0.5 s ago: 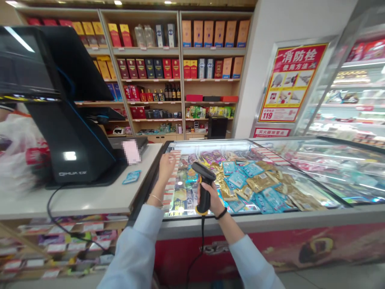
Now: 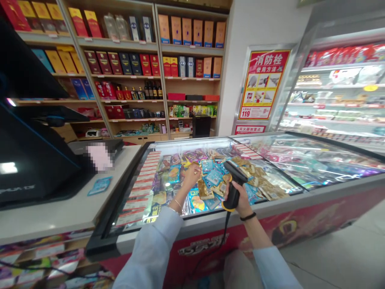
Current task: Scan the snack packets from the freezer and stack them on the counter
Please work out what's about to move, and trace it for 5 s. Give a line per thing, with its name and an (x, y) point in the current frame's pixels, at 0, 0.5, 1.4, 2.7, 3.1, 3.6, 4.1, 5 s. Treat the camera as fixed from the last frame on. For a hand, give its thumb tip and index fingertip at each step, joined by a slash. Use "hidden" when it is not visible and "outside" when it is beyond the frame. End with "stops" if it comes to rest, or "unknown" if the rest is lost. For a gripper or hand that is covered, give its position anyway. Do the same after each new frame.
black and yellow barcode scanner: (233, 184) (242, 186) (242, 187) (237, 189) (238, 191) (238, 191) (239, 189) (194, 185)
blue snack packet: hidden (207, 165) (210, 165) (203, 158) (203, 157) (203, 156) (204, 158) (123, 171)
left hand: (199, 171)/(201, 171) (211, 173)/(209, 171) (210, 166)/(205, 168) (201, 159)/(197, 161) (201, 158)/(196, 161) (201, 158)/(196, 161) (202, 160)/(197, 163) (121, 174)/(117, 176)
right hand: (231, 181)/(228, 181) (240, 183)/(237, 183) (240, 183)/(237, 184) (232, 184)/(231, 187) (236, 186)/(231, 186) (235, 186)/(231, 187) (237, 184)/(232, 185) (188, 184)/(190, 186)

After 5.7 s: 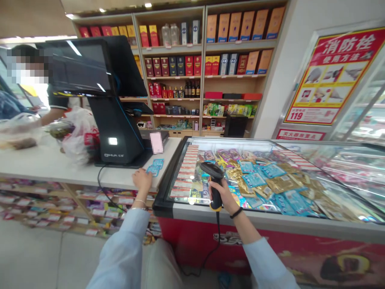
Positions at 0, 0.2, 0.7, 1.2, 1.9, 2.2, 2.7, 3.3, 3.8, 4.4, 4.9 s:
black and yellow barcode scanner: (215, 184) (216, 185) (246, 185) (286, 193) (299, 197) (300, 198) (300, 197) (299, 197) (292, 195) (296, 193) (298, 196)
blue snack packet: hidden hidden hidden hidden (252, 178) (252, 178) (250, 173) (244, 164) (244, 163) (240, 160) (240, 161)
left hand: (149, 171)/(145, 171) (148, 172)/(143, 170) (188, 157)/(187, 155) (245, 176)/(245, 173) (251, 181)/(245, 174) (252, 183)/(246, 175) (248, 178)/(244, 172) (243, 167)/(239, 164) (242, 167)/(240, 162) (238, 165)/(235, 161) (240, 165)/(235, 161)
right hand: (208, 181)/(209, 183) (210, 182)/(211, 184) (239, 181)/(240, 184) (280, 188)/(277, 189) (294, 192)/(292, 193) (296, 192)/(292, 193) (296, 191)/(292, 194) (291, 191)/(288, 193) (282, 190)/(281, 193) (288, 189)/(286, 191) (289, 192)/(288, 195)

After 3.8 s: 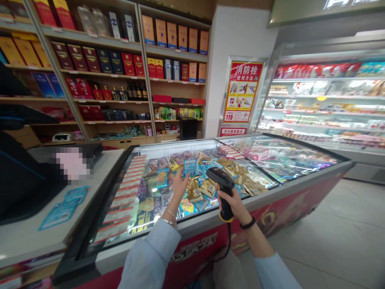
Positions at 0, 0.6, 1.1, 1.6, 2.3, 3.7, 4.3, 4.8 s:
black and yellow barcode scanner: (224, 192) (228, 188) (229, 190) (229, 194) (232, 194) (196, 199) (196, 199) (225, 191)
blue snack packet: (189, 168) (185, 166) (185, 167) (185, 167) (184, 167) (59, 217) (60, 212) (58, 217)
left hand: (189, 173)/(187, 168) (185, 171)/(182, 167) (186, 171)/(182, 168) (186, 171)/(183, 170) (186, 170)/(181, 170) (51, 223)/(40, 223) (58, 213)/(50, 210) (142, 181)/(141, 177)
right hand: (216, 190)/(217, 192) (221, 186)/(221, 188) (222, 190)/(223, 191) (223, 194)/(223, 193) (228, 191)/(225, 191) (191, 198)/(190, 197) (191, 198)/(190, 197) (220, 189)/(218, 189)

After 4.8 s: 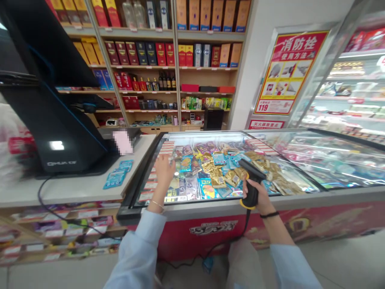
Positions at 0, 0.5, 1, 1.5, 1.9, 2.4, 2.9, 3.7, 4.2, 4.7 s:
black and yellow barcode scanner: (252, 182) (270, 180) (271, 181) (272, 181) (270, 181) (270, 182) (271, 182) (288, 198) (283, 194) (274, 185)
left hand: (172, 161)/(172, 158) (230, 164)/(233, 162) (237, 164)/(235, 155) (236, 165)/(236, 155) (237, 164)/(237, 155) (236, 163)/(236, 156) (236, 161)/(234, 155) (241, 161)/(241, 160) stops
right hand: (247, 180)/(244, 180) (268, 177)/(264, 179) (270, 177)/(265, 179) (272, 178)/(266, 178) (269, 176)/(264, 178) (270, 177)/(264, 179) (271, 177)/(265, 179) (284, 190)/(280, 193) (280, 186)/(274, 187) (274, 181)/(269, 182)

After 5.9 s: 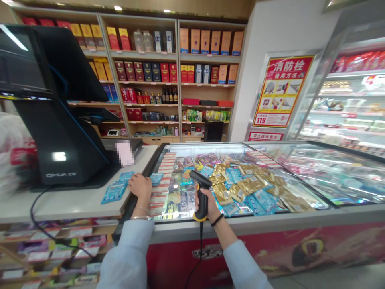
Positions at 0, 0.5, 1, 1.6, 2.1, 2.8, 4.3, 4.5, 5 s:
black and yellow barcode scanner: (202, 193) (193, 199) (193, 198) (266, 191) (273, 190) (273, 192) (270, 196) stops
gold snack packet: hidden hidden hidden hidden (247, 169) (245, 163) hidden (243, 162) (244, 164)
left hand: (146, 177)/(140, 176) (150, 177)/(148, 178) (162, 171)/(161, 170) (228, 171)/(229, 168) (240, 171)/(236, 168) (236, 165)/(234, 166) unknown
right hand: (200, 188)/(197, 192) (190, 191)/(188, 197) (192, 190)/(189, 194) (265, 185)/(257, 186) (275, 187)/(267, 186) (274, 186)/(266, 188) (266, 189)/(263, 194) (269, 191)/(263, 194) (271, 192)/(265, 193)

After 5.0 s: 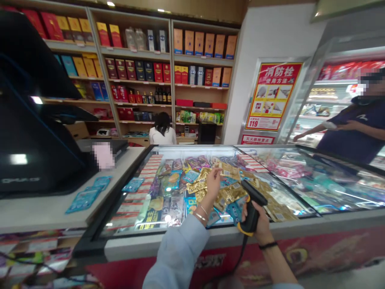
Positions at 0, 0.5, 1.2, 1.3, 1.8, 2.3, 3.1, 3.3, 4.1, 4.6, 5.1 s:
black and yellow barcode scanner: (251, 206) (197, 189) (154, 199) (152, 202) (152, 204) (155, 200) (241, 187) (250, 192) (250, 195) stops
gold snack packet: (227, 170) (180, 168) (125, 179) (128, 182) stops
blue snack packet: hidden hidden hidden hidden hidden hidden hidden (219, 178) (219, 178) (222, 177) (215, 168)
left hand: (219, 170)/(221, 170) (169, 171)/(172, 170) (122, 184)/(125, 180) (124, 185)/(126, 182) (127, 186)/(118, 188) (129, 183)/(123, 184) (195, 170)/(189, 161) (209, 173)/(205, 165) (219, 183)/(213, 179) (219, 182)/(217, 179) (214, 170)/(209, 170)
right hand: (251, 201)/(246, 202) (197, 185)/(193, 187) (151, 193)/(150, 204) (150, 194)/(149, 206) (150, 194)/(147, 208) (154, 190)/(150, 201) (242, 182)/(235, 182) (252, 188)/(245, 188) (252, 192)/(245, 191) stops

